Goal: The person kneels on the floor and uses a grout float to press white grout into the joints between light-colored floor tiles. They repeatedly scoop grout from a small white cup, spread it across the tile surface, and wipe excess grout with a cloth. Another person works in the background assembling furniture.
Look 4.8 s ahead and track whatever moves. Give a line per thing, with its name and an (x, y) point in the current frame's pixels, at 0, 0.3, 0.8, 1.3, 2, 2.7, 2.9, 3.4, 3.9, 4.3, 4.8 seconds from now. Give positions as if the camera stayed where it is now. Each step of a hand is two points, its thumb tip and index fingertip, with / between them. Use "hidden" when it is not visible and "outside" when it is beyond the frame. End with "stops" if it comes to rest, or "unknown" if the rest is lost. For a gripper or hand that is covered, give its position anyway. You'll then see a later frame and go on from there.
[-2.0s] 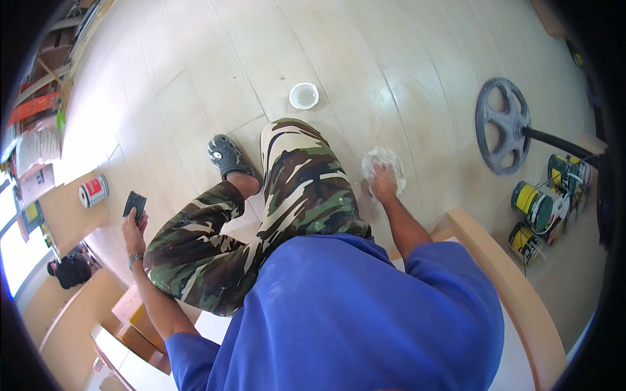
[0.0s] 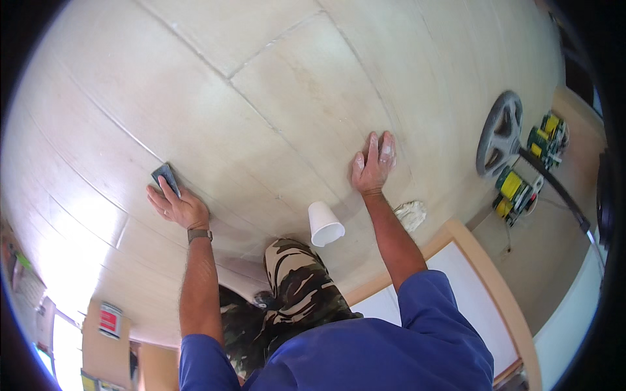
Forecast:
small black scrubbing pad: (165, 178) (160, 168) (239, 186) (404, 103) (424, 3) (455, 18) (447, 25) (454, 21) (460, 38) (455, 32) (284, 30)
left hand: (180, 187)/(159, 177) (173, 179)/(154, 170) (231, 202)/(241, 189) (208, 97)/(186, 81) (192, 112)/(167, 90) stops
right hand: (360, 154)/(374, 135) (361, 149)/(374, 130) (355, 150)/(369, 127) (408, 117)/(414, 106) (395, 6)/outside (440, 14)/(455, 13) (430, 28)/(442, 20) (431, 32)/(438, 22) (433, 37)/(439, 26) (445, 37)/(448, 26) (270, 70)/(272, 38)

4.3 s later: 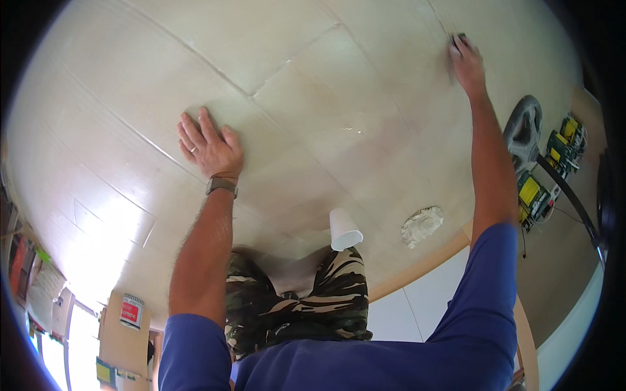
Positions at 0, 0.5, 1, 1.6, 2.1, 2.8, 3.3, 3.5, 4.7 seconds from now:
small black scrubbing pad: (460, 40) (301, 55) (293, 65) (298, 66) (280, 75) (265, 89) (299, 63) (255, 87) (243, 80)
right hand: (450, 47)/(452, 35) (291, 91)/(291, 62) (283, 95)/(288, 69) (287, 93)/(295, 65) (269, 100)/(272, 75) (256, 116)/(259, 86) (285, 83)/(293, 54) (248, 112)/(248, 81) (237, 104)/(234, 74)

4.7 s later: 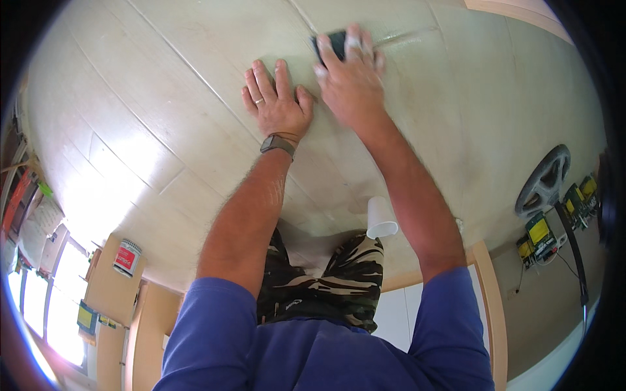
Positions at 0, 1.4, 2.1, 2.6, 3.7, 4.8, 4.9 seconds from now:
small black scrubbing pad: (334, 46) (311, 16) outside (469, 131) (447, 47) (408, 46) (365, 52)
right hand: (320, 67)/(326, 37) (289, 31)/(297, 2) (374, 6)/outside (438, 129)/(468, 127) (433, 64)/(443, 43) (379, 71)/(398, 47) (340, 84)/(358, 55)

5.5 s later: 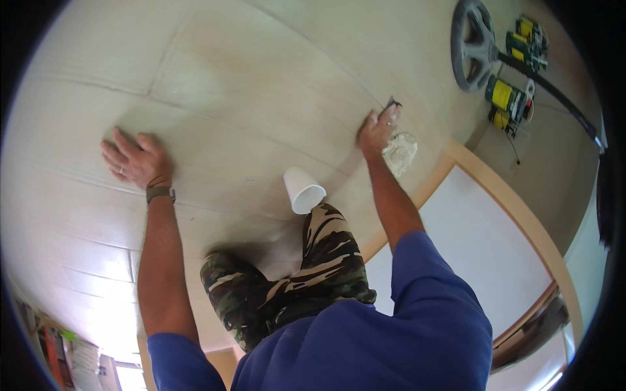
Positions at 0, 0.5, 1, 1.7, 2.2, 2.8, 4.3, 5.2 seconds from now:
small black scrubbing pad: (392, 106) (401, 111) (415, 80) (427, 83) (420, 73) (435, 129) (410, 73) (430, 142)
left hand: (141, 134)/(114, 129) (194, 136)/(164, 130) (192, 139)/(160, 134) (192, 137)/(161, 131) (188, 135)/(159, 129) (186, 136)/(156, 131) (186, 137)/(155, 133) (177, 134)/(149, 128)
right hand: (372, 114)/(395, 106) (365, 109)/(388, 102) (386, 73)/(399, 63) (401, 84)/(410, 67) (373, 64)/(394, 53) (410, 112)/(418, 116) (360, 64)/(382, 51) (407, 133)/(413, 132)

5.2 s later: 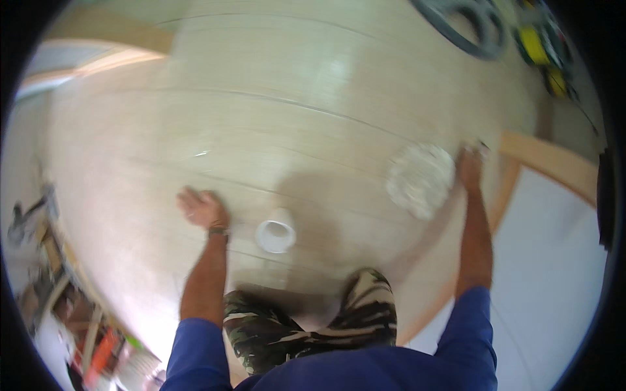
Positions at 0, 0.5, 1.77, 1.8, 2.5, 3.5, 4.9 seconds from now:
small black scrubbing pad: (482, 149) (298, 42) (202, 75) (221, 72) (379, 201) (379, 201) (396, 241)
round white cloth: (421, 179) (421, 179) hidden hidden (432, 162) (445, 92) (210, 219)
left hand: (203, 191)/(184, 187) (211, 196)/(190, 192) (227, 198)/(205, 193) (227, 198)/(205, 194) (211, 190)/(189, 186) (218, 191)/(197, 186) (235, 237)/(220, 216)
right hand: (459, 151)/(469, 146) (293, 65)/(309, 40) (236, 101)/(234, 74) (254, 90)/(255, 64) (422, 160)/(445, 148) (430, 87)/(447, 79) (396, 247)/(399, 240)

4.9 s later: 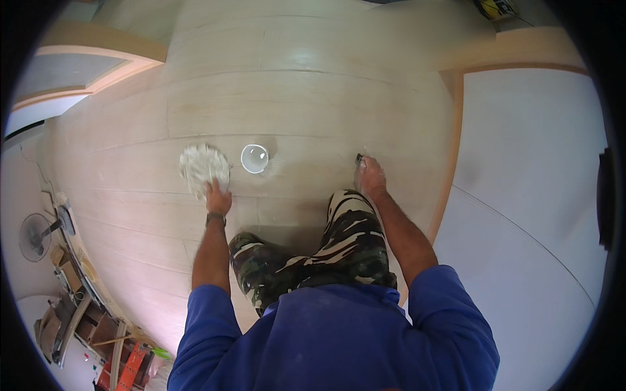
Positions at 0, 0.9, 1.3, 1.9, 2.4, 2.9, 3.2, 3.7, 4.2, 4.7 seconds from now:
small black scrubbing pad: (360, 159) (270, 156) (244, 150) hidden hidden (327, 94) (309, 85) (368, 87) (370, 78) (363, 80)
round white cloth: (204, 169) (212, 209) stops
white plastic cup: (255, 158) (255, 158) (255, 158) (240, 157) (242, 159) (260, 201) (264, 207) (264, 209) (265, 207) (260, 211)
left hand: (228, 193)/(214, 177) (248, 260)/(238, 257) (252, 245)/(241, 239) (249, 160)/(253, 155) (248, 167)/(256, 162) (259, 211)/(265, 207) (260, 221)/(266, 216) (261, 222)/(266, 217) (261, 219)/(266, 215) (256, 222)/(261, 217)
right hand: (361, 164)/(364, 160) (273, 148)/(272, 138) (251, 142)/(252, 137) (258, 161)/(258, 158) (255, 156)/(255, 151) (320, 108)/(331, 93) (308, 99)/(312, 83) (364, 101)/(368, 87) (346, 91)/(353, 78) (346, 91)/(351, 77)

